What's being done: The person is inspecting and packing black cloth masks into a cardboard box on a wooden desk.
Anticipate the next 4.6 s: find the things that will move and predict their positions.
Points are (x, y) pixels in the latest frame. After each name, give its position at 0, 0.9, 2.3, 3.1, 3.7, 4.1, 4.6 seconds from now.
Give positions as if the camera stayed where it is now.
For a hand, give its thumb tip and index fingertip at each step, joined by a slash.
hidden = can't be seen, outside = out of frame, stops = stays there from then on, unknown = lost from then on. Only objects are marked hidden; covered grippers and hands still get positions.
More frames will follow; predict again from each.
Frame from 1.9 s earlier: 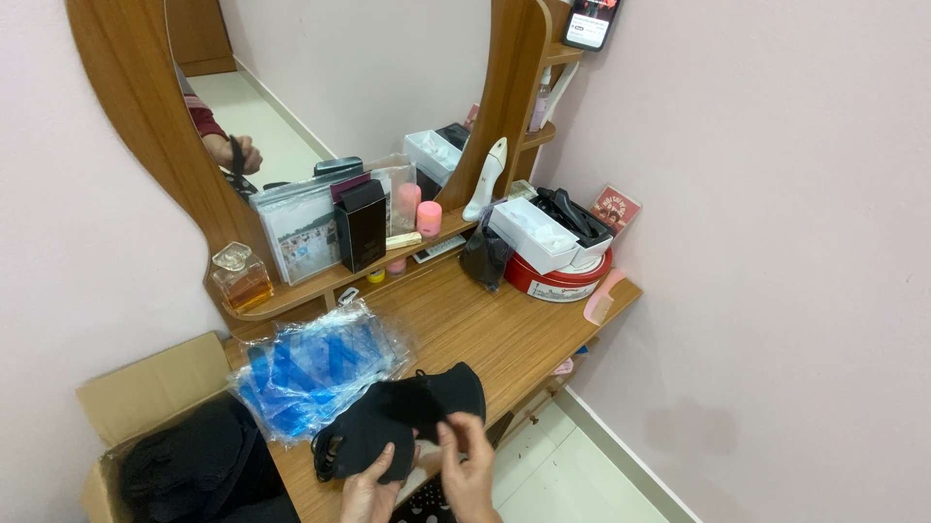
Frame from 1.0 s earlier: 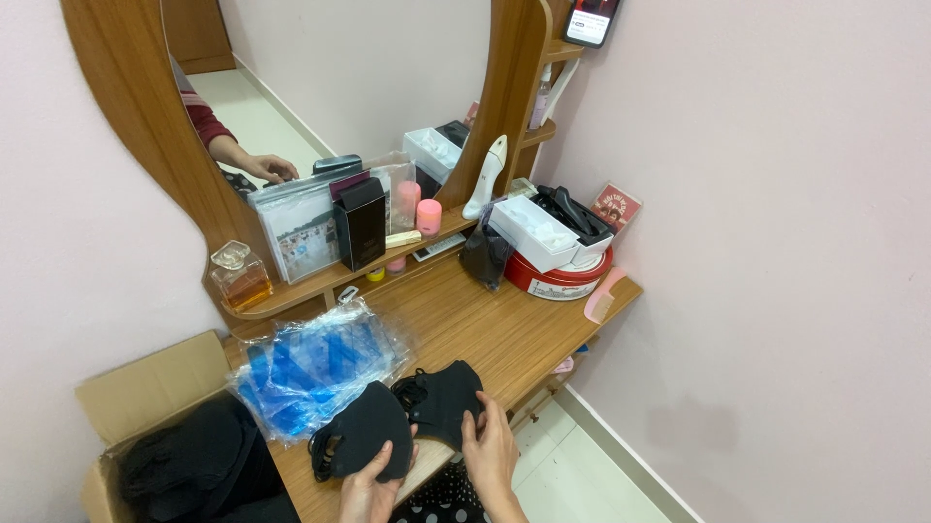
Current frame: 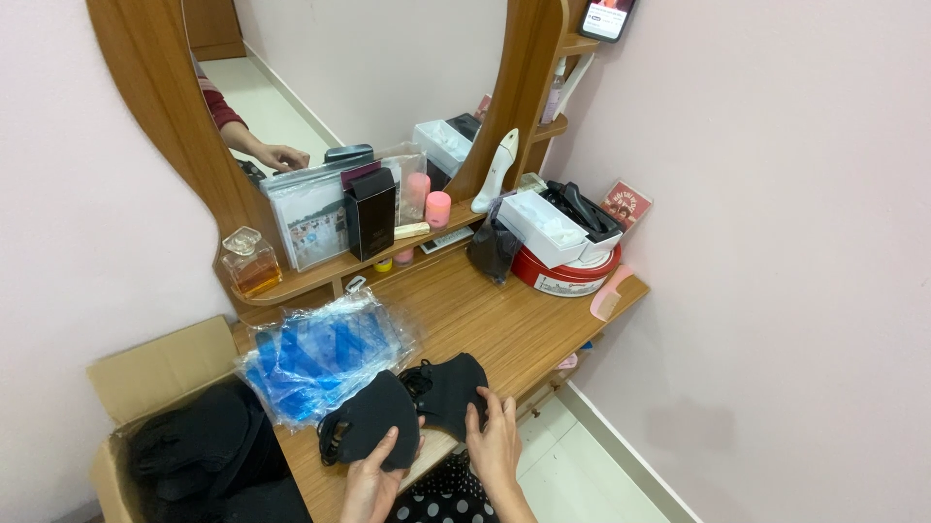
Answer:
left hand: (395, 426)/(391, 410) (404, 433)/(405, 428) (395, 430)/(398, 412) (399, 431)/(399, 413) (404, 437)/(400, 421) (403, 441)/(400, 437) (405, 437)/(400, 422)
right hand: (470, 405)/(477, 390) (406, 437)/(408, 419) (477, 398)/(493, 382) (449, 414)/(457, 383) (424, 430)/(429, 398) (407, 446)/(420, 405) (420, 430)/(418, 428)

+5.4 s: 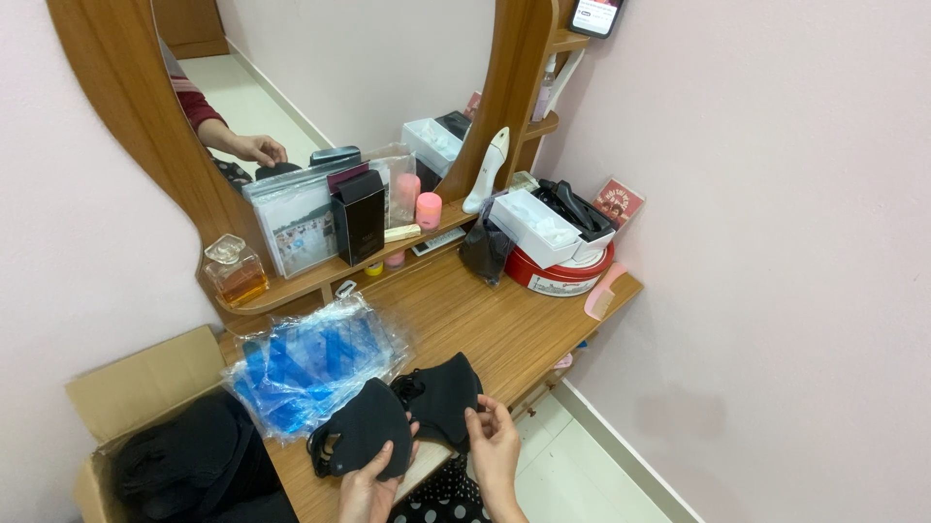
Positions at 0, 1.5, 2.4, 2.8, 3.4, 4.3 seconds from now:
black cloth mask: hidden hidden hidden (383, 414) (441, 393) (443, 397)
right hand: (470, 410)/(474, 400) (455, 417)/(464, 395) (398, 451)/(400, 438) (424, 432)/(423, 434) (471, 406)/(476, 398) (452, 419)/(461, 398)

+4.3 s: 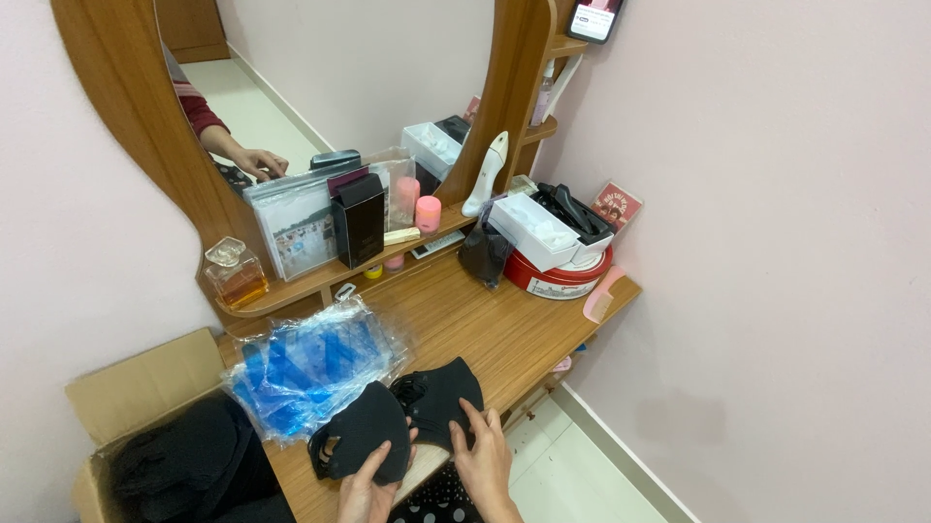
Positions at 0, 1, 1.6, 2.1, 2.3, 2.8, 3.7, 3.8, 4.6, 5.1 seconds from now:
black cloth mask: hidden hidden hidden (382, 418) (428, 396) (439, 401) (442, 399) stops
left hand: (389, 438)/(394, 422) (395, 445)/(387, 429) (395, 442)/(402, 423) (396, 447)/(374, 421) (392, 444)/(391, 423) (391, 446)/(390, 421) (390, 437)/(387, 420) (390, 436)/(390, 420) (395, 441)/(393, 427) (400, 448)/(377, 421)
right hand: (452, 422)/(461, 400) (407, 454)/(411, 418) (398, 450)/(402, 441) (428, 437)/(424, 430) (458, 415)/(459, 412) (464, 417)/(476, 395) (458, 420)/(463, 400) (458, 420)/(463, 400) (400, 455)/(405, 416) (424, 430)/(425, 428)

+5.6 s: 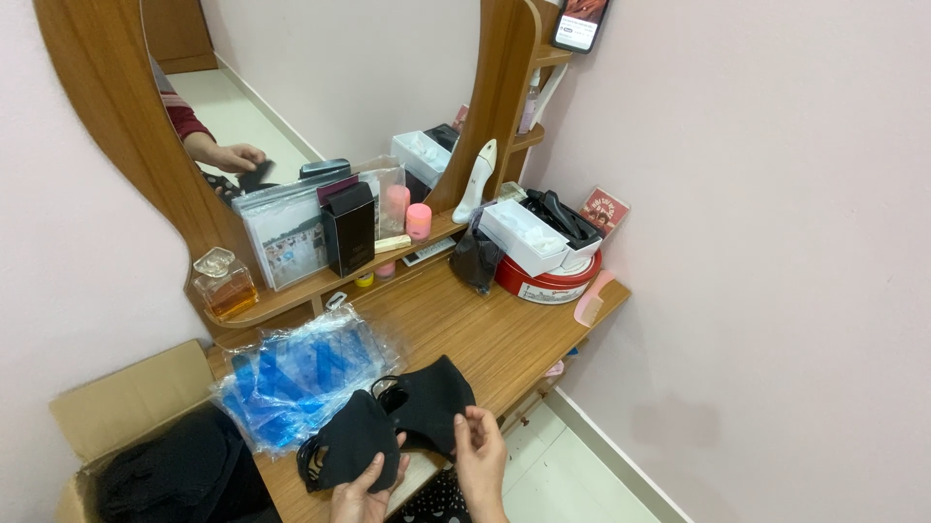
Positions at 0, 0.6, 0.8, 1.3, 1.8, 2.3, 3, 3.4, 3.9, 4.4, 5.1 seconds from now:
black cloth mask: hidden hidden hidden hidden hidden hidden (385, 419) (435, 400) stops
left hand: (384, 454)/(375, 431) (386, 452)/(380, 427) (388, 452)/(388, 430) (392, 454)/(381, 430) (395, 455)/(380, 428) (394, 454)/(398, 451) (390, 456)/(359, 430) (384, 450)/(384, 433) (378, 446)/(389, 434) (388, 447)/(394, 437) (389, 452)/(365, 428)
right hand: (459, 416)/(459, 415) (464, 421)/(471, 400) (462, 423)/(467, 403) (461, 423)/(461, 407) (437, 432)/(434, 415) (393, 457)/(395, 440) (424, 441)/(421, 433) (467, 413)/(466, 407) (463, 419)/(470, 398) (460, 420)/(462, 398) (426, 438)/(419, 422)

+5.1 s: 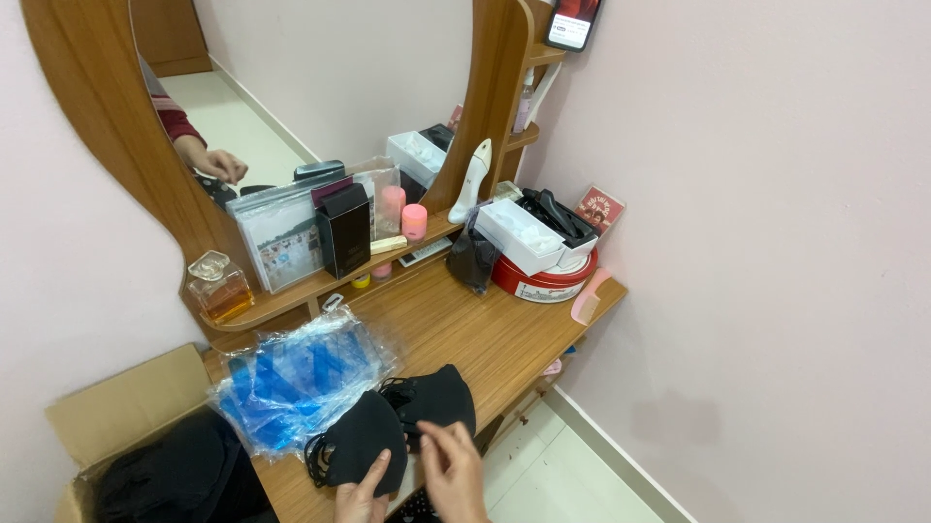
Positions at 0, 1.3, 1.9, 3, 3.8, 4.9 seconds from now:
black cloth mask: hidden (370, 426) (434, 405) stops
left hand: (388, 452)/(363, 429) (388, 456)/(375, 431) (383, 454)/(385, 436) (380, 446)/(387, 436) (385, 447)/(378, 432) (384, 450)/(372, 430)
right hand: (424, 438)/(417, 422) (417, 452)/(409, 449) (466, 414)/(470, 402) (441, 424)/(450, 403) (442, 422)/(450, 402) (384, 470)/(390, 459)

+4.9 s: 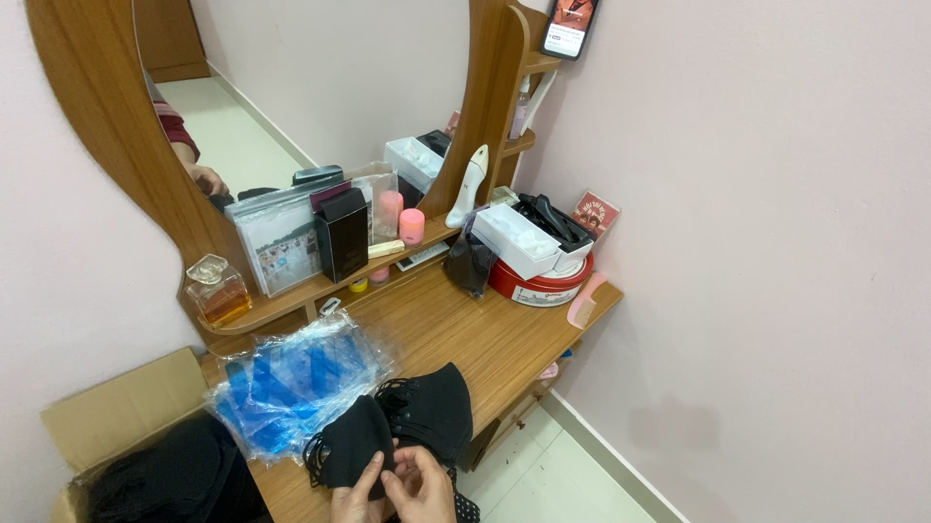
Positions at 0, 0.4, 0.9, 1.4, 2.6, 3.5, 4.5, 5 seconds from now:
black cloth mask: hidden (372, 433) (421, 404) (430, 410) (430, 408) (431, 406) (431, 406) hidden
black cloth mask: hidden hidden hidden hidden hidden hidden (361, 429) (432, 409)
left hand: (382, 452)/(370, 433) (383, 458)/(349, 432) (376, 457)/(370, 436) (377, 456)/(378, 439) (380, 454)/(381, 439) (383, 454)/(350, 432) (379, 457)/(362, 437) (352, 447)/(366, 438)
right hand: (382, 472)/(389, 461) (409, 450)/(410, 453) (455, 422)/(455, 422) (459, 427)/(455, 409) (458, 432)/(451, 415) (391, 466)/(388, 448) (413, 449)/(408, 445) (457, 425)/(468, 401)

